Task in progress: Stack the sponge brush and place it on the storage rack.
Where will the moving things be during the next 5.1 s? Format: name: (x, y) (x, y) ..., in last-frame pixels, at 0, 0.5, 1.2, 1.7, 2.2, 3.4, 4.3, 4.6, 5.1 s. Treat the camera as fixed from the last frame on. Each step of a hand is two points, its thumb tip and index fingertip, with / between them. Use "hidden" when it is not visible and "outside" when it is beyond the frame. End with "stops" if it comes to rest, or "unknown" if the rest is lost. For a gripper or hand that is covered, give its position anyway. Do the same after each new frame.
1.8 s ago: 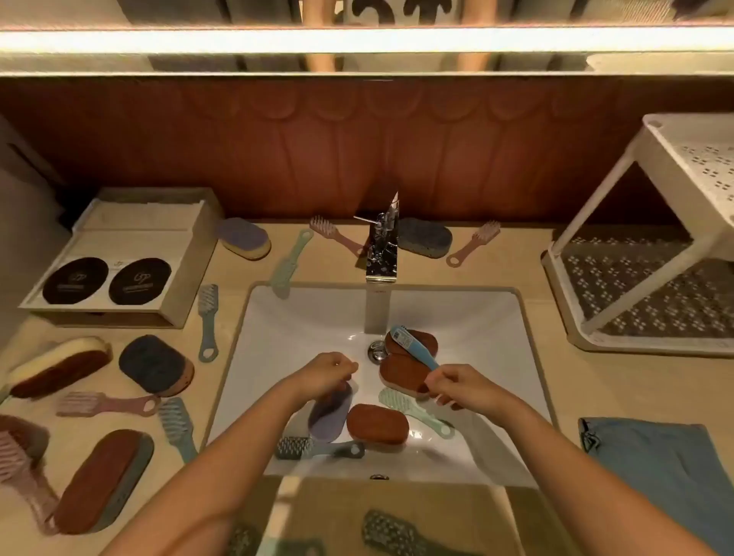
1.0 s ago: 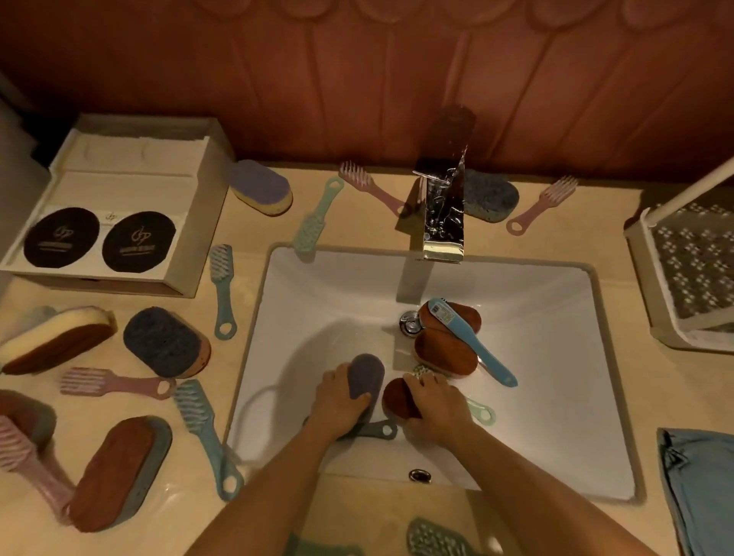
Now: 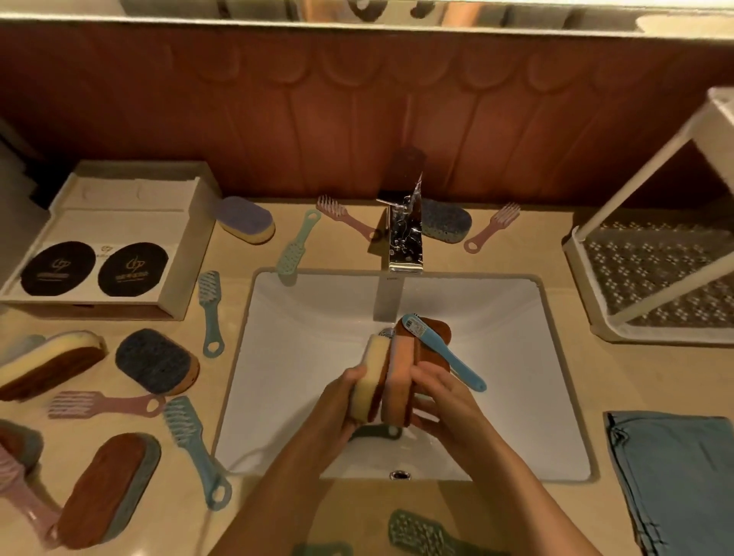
yellow sponge with purple face: (369, 378) (383, 352) (427, 299) (458, 262) hidden outside (733, 89) outside outside
orange sponge with brown face: (400, 379) (408, 380) (424, 343) (469, 331) hidden outside (724, 132) (730, 132) outside
left hand: (368, 362)/(386, 372) (409, 380)/(399, 345) (410, 278)/(402, 278) (474, 248)/(481, 288) (577, 226)/(551, 265) outside outside outside outside
right hand: (409, 368)/(403, 362) (416, 372)/(420, 350) (435, 287)/(442, 266) (477, 237)/(454, 275) (521, 229)/(524, 255) outside outside outside outside

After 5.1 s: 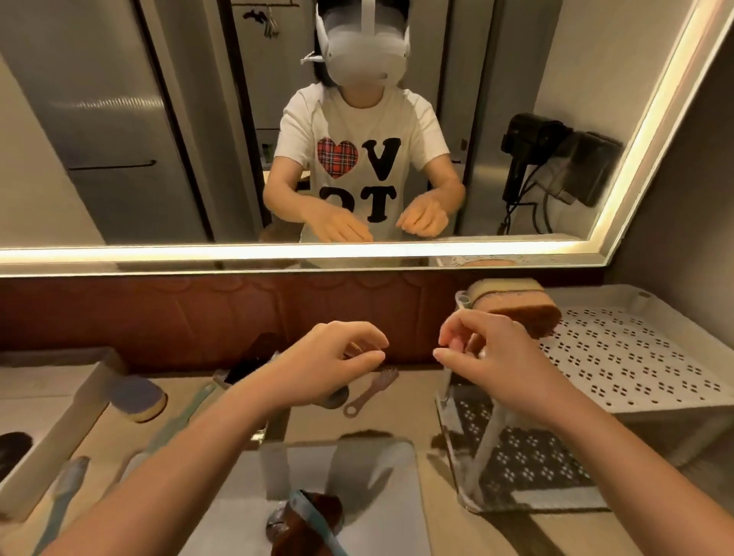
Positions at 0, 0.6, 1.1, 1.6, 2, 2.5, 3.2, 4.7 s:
yellow sponge with purple face: (138, 398) (138, 398) (125, 405) (129, 403) (137, 406) (138, 405) (173, 449) (202, 462)
blue sponge with gray and brown faces: (333, 398) (333, 398) (311, 392) (313, 390) (315, 389) (318, 378) (301, 423) (167, 543)
left hand: (387, 349)/(397, 340) (142, 431)/(151, 423) (138, 424)/(135, 391) (144, 411)/(136, 417) (139, 416)/(114, 399) (123, 389)/(132, 394) (124, 434)/(166, 444) (147, 522)/(194, 461)
right hand: (431, 349)/(436, 348) (305, 418)/(309, 404) (297, 417)/(309, 376) (294, 405)/(309, 381) (299, 394)/(313, 382) (308, 377)/(318, 370) (311, 403)/(282, 400) (151, 473)/(161, 441)

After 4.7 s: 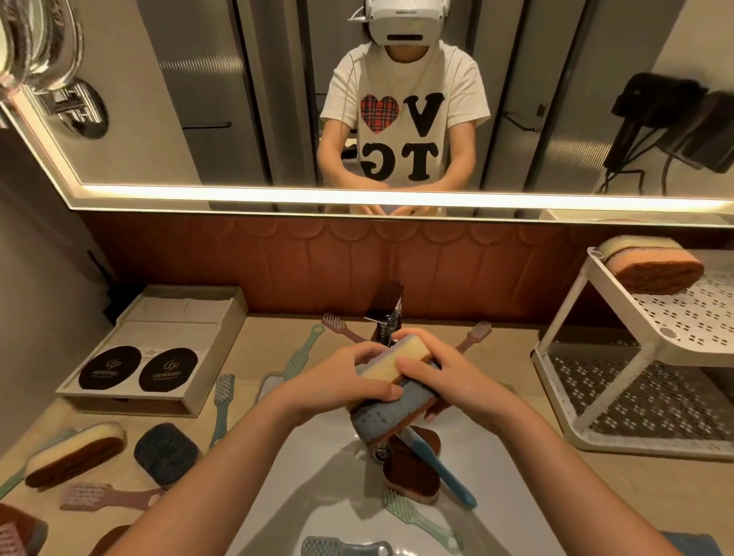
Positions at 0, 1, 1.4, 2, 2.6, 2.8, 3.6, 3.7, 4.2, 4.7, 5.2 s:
yellow sponge with purple face: (391, 362) (430, 349) (469, 323) (534, 282) (656, 246) (662, 262) (653, 272) (658, 272) (679, 270) (679, 270) hidden
blue sponge with gray and brown faces: (393, 410) (432, 398) (463, 389) (533, 321) (658, 284) (666, 297) (656, 303) (666, 302) (697, 299) (697, 299) hidden
left hand: (404, 385)/(406, 355) (430, 331)/(445, 364) (474, 321)/(473, 356) (556, 269)/(572, 274) (672, 252)/(641, 234) (696, 279)/(661, 245) (676, 285)/(646, 259) (673, 274)/(654, 250) (563, 308)/(565, 312) (388, 409)/(389, 416) (360, 476)/(347, 486)
right hand: (390, 355)/(386, 335) (434, 327)/(415, 352) (466, 331)/(454, 350) (583, 280)/(564, 267) (725, 248)/(703, 249) (727, 260)/(721, 262) (715, 267)/(723, 271) (726, 262)/outside (608, 312)/(609, 307) (457, 416)/(460, 422) (444, 444)/(445, 440)

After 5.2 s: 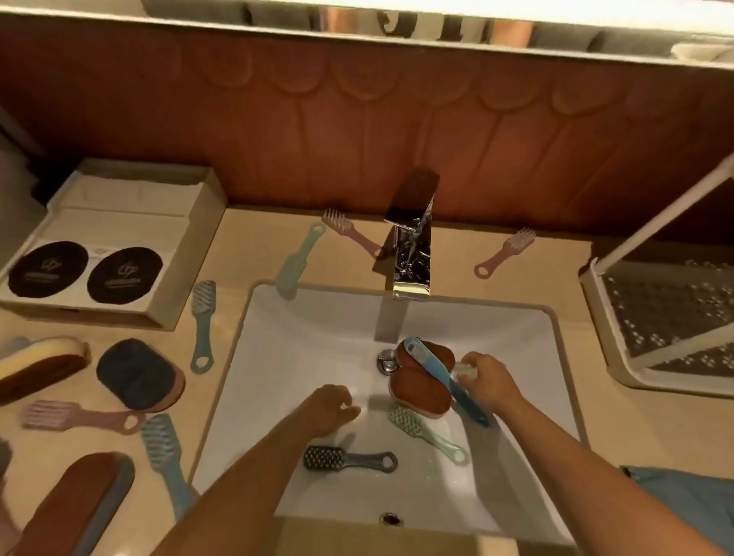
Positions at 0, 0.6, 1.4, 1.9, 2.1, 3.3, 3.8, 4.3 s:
orange sponge with brown face: (420, 392) (420, 392) (397, 417) (388, 426) (387, 410) (334, 423) (335, 386) (344, 363)
blue sponge with brown face: (431, 355) (430, 362) (416, 373) (434, 390) (426, 402) (375, 415) (367, 406) (362, 389)
long blue scrub brush: (446, 379) (439, 381) (407, 394) stops
left hand: (365, 405)/(350, 412) (399, 403)/(389, 373) (392, 425)/(381, 390) (379, 439)/(370, 403) (405, 429)/(382, 395) (376, 371)/(376, 382) (341, 376)/(343, 356) (319, 357)/(319, 344)
right hand: (460, 374)/(460, 368) (437, 368)/(448, 348) (411, 396)/(436, 383) (442, 400)/(451, 389) (442, 409)/(441, 397) (334, 431)/(367, 337) (334, 391)/(361, 352) (350, 360)/(370, 339)

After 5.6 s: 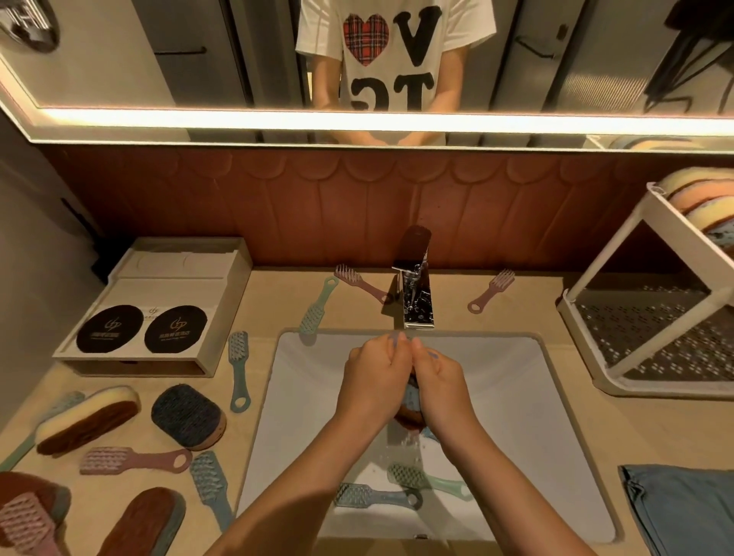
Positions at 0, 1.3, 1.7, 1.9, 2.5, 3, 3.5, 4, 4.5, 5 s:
blue sponge with brown face: (411, 399) outside outside outside outside outside outside outside outside hidden
left hand: (402, 332)/(402, 370) outside/(719, 204) outside outside outside outside outside outside (704, 260)/(676, 258) (387, 385)/(382, 378)
right hand: (411, 337)/(393, 367) outside outside outside outside outside outside outside (720, 253)/(705, 251) (454, 369)/(445, 369)

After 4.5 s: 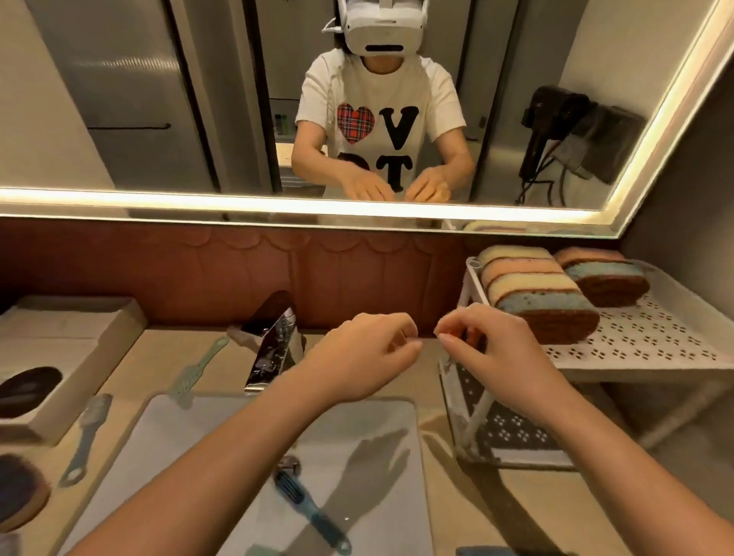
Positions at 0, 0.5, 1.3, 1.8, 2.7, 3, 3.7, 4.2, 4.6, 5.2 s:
blue sponge with brown face: hidden outside outside outside outside outside outside outside (24, 492) (142, 480)
orange sponge with dark gray face: (18, 491) (18, 491) (18, 491) outside (64, 506) (108, 504) (129, 526) (127, 552) (165, 511) (237, 522)
left hand: (422, 340)/(419, 336) (140, 471)/(153, 462) outside outside outside outside/(9, 505) (67, 503)/(112, 480) (89, 538)/(128, 477) (105, 473)/(133, 453) (219, 435)/(223, 456)
right hand: (438, 333)/(430, 330) (223, 450)/(220, 450) outside outside (13, 523)/(63, 482) (66, 490)/(102, 446) (95, 485)/(109, 461) (75, 504)/(116, 453) (135, 472)/(158, 452) (224, 436)/(209, 463)

